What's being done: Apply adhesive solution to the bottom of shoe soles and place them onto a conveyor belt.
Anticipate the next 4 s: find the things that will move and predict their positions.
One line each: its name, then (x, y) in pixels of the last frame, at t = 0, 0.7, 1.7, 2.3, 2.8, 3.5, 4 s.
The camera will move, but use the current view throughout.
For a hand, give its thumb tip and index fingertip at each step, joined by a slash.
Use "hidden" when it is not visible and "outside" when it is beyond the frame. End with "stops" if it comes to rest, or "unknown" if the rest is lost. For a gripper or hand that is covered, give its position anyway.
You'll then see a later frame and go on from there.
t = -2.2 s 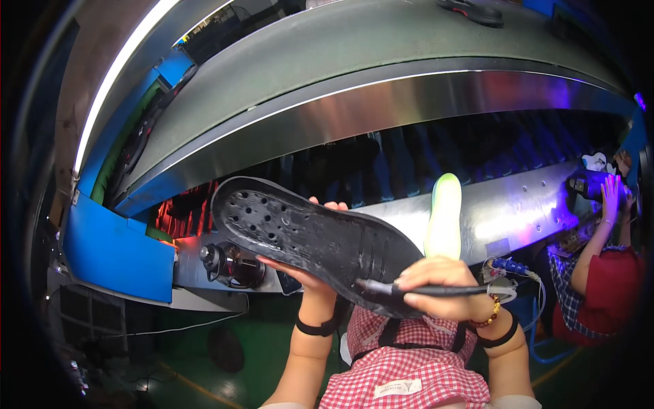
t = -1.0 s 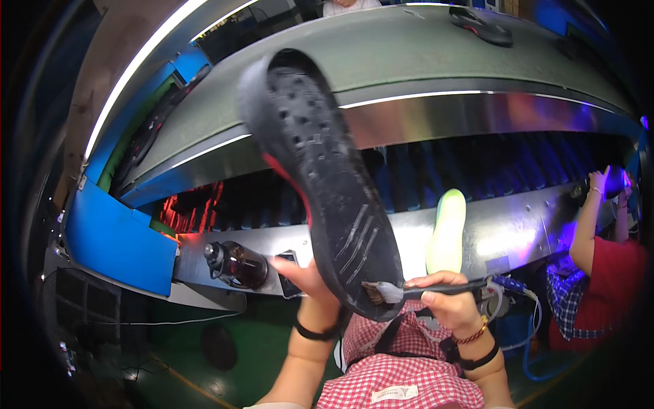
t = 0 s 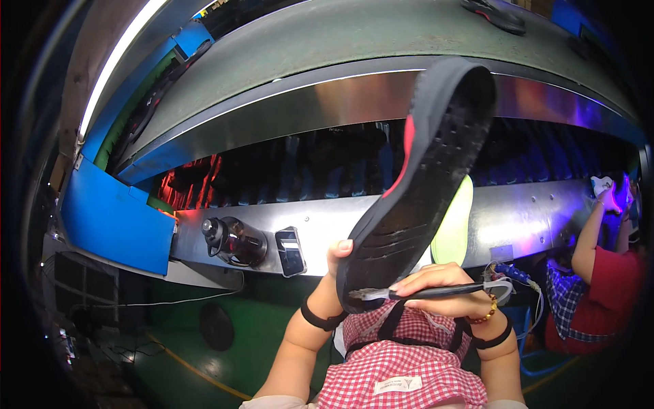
black shoe sole with red accent: (421, 189) (432, 241) (404, 243) (396, 226) (406, 225) (400, 228) (383, 221)
black adhesive brush with feed tube: (421, 293) (440, 305) (483, 264) (452, 274) (457, 222) (436, 197) (415, 295)
left hand: (339, 238)/(395, 226) (395, 242)/(420, 245) (344, 246)/(371, 250) (346, 233)/(382, 234) (357, 238)/(392, 233) (364, 235)/(398, 230) (348, 228)/(383, 227)
right hand: (409, 308)/(401, 296) (436, 314)/(418, 310) (479, 271)/(461, 265) (447, 289)/(433, 274) (450, 225)/(442, 217) (428, 206)/(433, 190) (407, 296)/(397, 286)

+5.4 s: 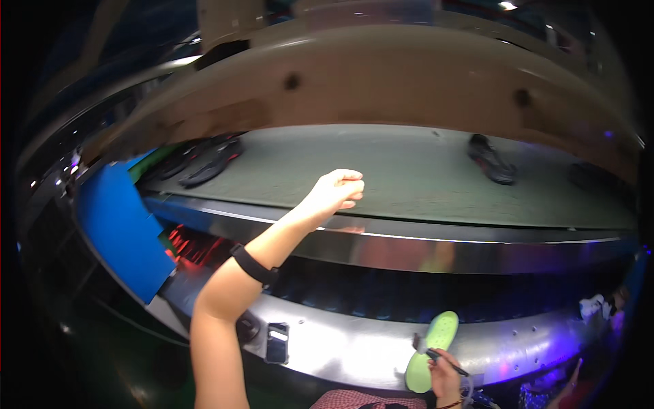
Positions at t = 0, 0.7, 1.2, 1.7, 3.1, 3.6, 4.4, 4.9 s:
black adhesive brush with feed tube: (437, 357) (427, 360) (455, 362) (468, 366) (386, 396) (396, 369) (391, 399) (391, 397)
black shoe sole with red accent: (492, 161) (491, 176) (407, 235) (374, 361) (353, 340) (367, 356) (321, 330) (312, 323)
left hand: (359, 182)/(358, 177) (490, 187)/(481, 178) (361, 249)/(356, 236) (359, 367)/(391, 365) (313, 331)/(364, 330) (321, 338)/(368, 335) (276, 333)/(342, 320) (262, 328)/(327, 312)
right hand: (441, 359)/(438, 350) (433, 365)/(434, 358) (450, 366)/(453, 358) (464, 365)/(468, 357) (377, 396)/(374, 386) (380, 381)/(377, 370) (377, 402)/(371, 392) (384, 405)/(381, 395)

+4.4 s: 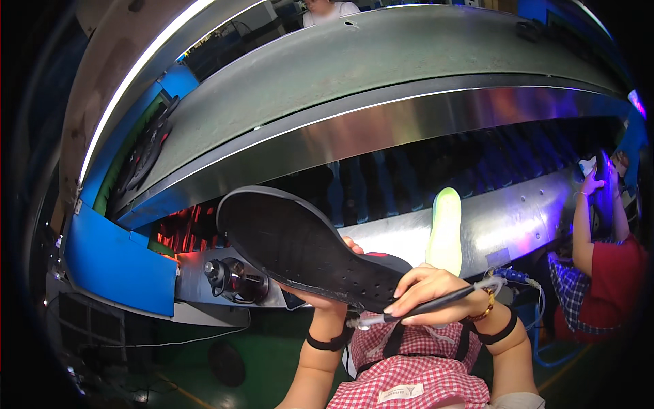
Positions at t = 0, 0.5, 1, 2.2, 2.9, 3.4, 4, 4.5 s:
black adhesive brush with feed tube: (419, 308) (418, 305) (431, 289) (443, 302) (458, 297) (429, 281) (425, 322) (414, 301)
black shoe sole with red accent: (312, 254) (298, 249) (308, 242) (417, 264) (395, 274) (360, 264) (349, 264) (333, 266)
left hand: (271, 277)/(329, 233) (253, 278)/(310, 230) (251, 266)/(313, 218) (379, 282)/(398, 274) (325, 284)/(342, 280) (317, 249)/(359, 230) (291, 258)/(337, 230) (272, 274)/(316, 223)
right hand: (405, 316)/(394, 306) (415, 316)/(406, 305) (427, 303)/(419, 291) (440, 308)/(422, 307) (452, 302)/(439, 297) (424, 290)/(417, 277) (414, 326)/(408, 321) (405, 314)/(399, 304)

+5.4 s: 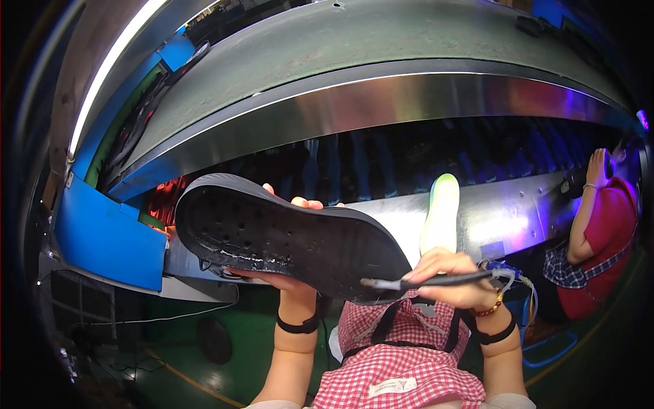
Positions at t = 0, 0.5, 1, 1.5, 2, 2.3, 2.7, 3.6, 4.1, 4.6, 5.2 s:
black adhesive brush with feed tube: (427, 281) (427, 276) (414, 282) (425, 317) (427, 316) (444, 308) (453, 289) (447, 303) (470, 268) (455, 229) (388, 287)
black shoe sole with red accent: (294, 240) (301, 188) (346, 179) (419, 220) (414, 257) (406, 266) (397, 265) (393, 273) (390, 267) (400, 245) (376, 234)
left hand: (220, 273)/(265, 185) (233, 241)/(297, 173) (301, 246)/(363, 211) (357, 250)/(388, 243) (378, 257)/(400, 261) (376, 262)/(395, 271) (368, 261)/(390, 269) (367, 270)/(387, 284) (352, 276)/(374, 284) (362, 249)/(392, 250) (349, 241)/(378, 242)
right hand: (419, 301)/(411, 288) (432, 282)/(422, 268) (407, 301)/(397, 285) (419, 330)/(404, 325) (424, 323)/(409, 318) (443, 307)/(422, 310) (452, 297)/(429, 295) (447, 307)/(427, 306) (469, 276)/(453, 271) (446, 234)/(437, 227) (380, 288)/(379, 276)

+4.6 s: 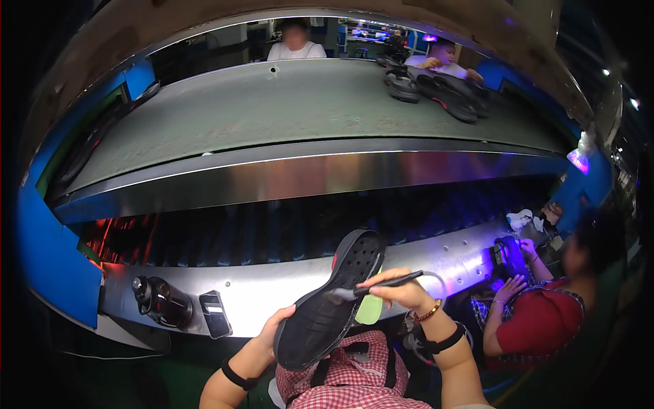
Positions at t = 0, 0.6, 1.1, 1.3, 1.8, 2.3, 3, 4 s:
black adhesive brush with feed tube: (378, 285) (321, 337) (401, 284) (410, 283) (402, 282) (398, 290) (370, 283) (334, 297)
black shoe sole with red accent: (329, 301) (306, 291) (299, 312) (270, 270) (115, 138) stops
black shoe sole with red accent: (402, 90) (402, 90) (402, 90) (402, 90) (402, 90) (402, 90) (392, 93) (114, 142)
left hand: (295, 304)/(322, 305) (281, 297)/(308, 298) (262, 328)/(288, 326) (212, 312)/(250, 297) (126, 149)/(141, 151) (242, 123)/(226, 95) (392, 112)/(395, 91) (121, 168)/(118, 147)
right hand: (370, 290)/(362, 284) (314, 338)/(311, 327) (419, 287)/(411, 278) (424, 285)/(416, 277) (414, 283)/(402, 277) (406, 288)/(400, 283) (392, 300)/(388, 295) (362, 309)/(355, 302)

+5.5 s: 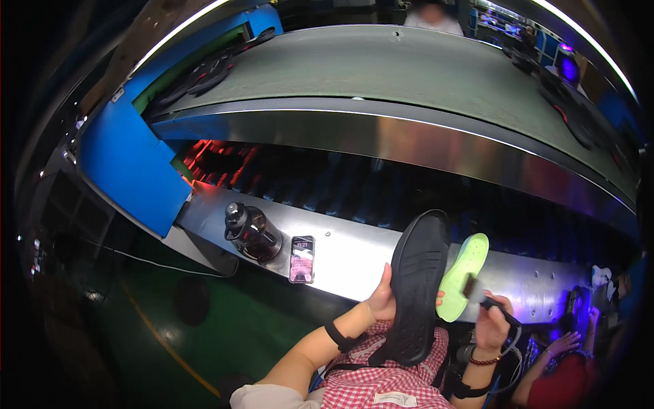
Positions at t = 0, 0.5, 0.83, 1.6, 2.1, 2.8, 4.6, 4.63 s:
black adhesive brush with feed tube: (490, 304) (447, 275) (450, 256) (434, 317) (445, 290) (433, 326) (447, 343) (449, 337)
black shoe sole with red accent: (417, 288) (415, 283) (417, 285) (398, 269) (413, 276) (382, 244) (429, 223) (436, 229)
left hand: (384, 262)/(434, 276) (371, 260)/(425, 262) (375, 264)/(428, 266) (352, 253)/(409, 252) (362, 254)/(415, 253) (333, 249)/(410, 241) (375, 290)/(418, 263) (378, 292)/(419, 265)
right hand: (492, 312)/(494, 297) (441, 277)/(439, 268) (442, 257)/(441, 247) (428, 326)/(423, 314) (434, 298)/(434, 282) (421, 331)/(421, 322) (430, 350)/(427, 335) (430, 348)/(427, 334)

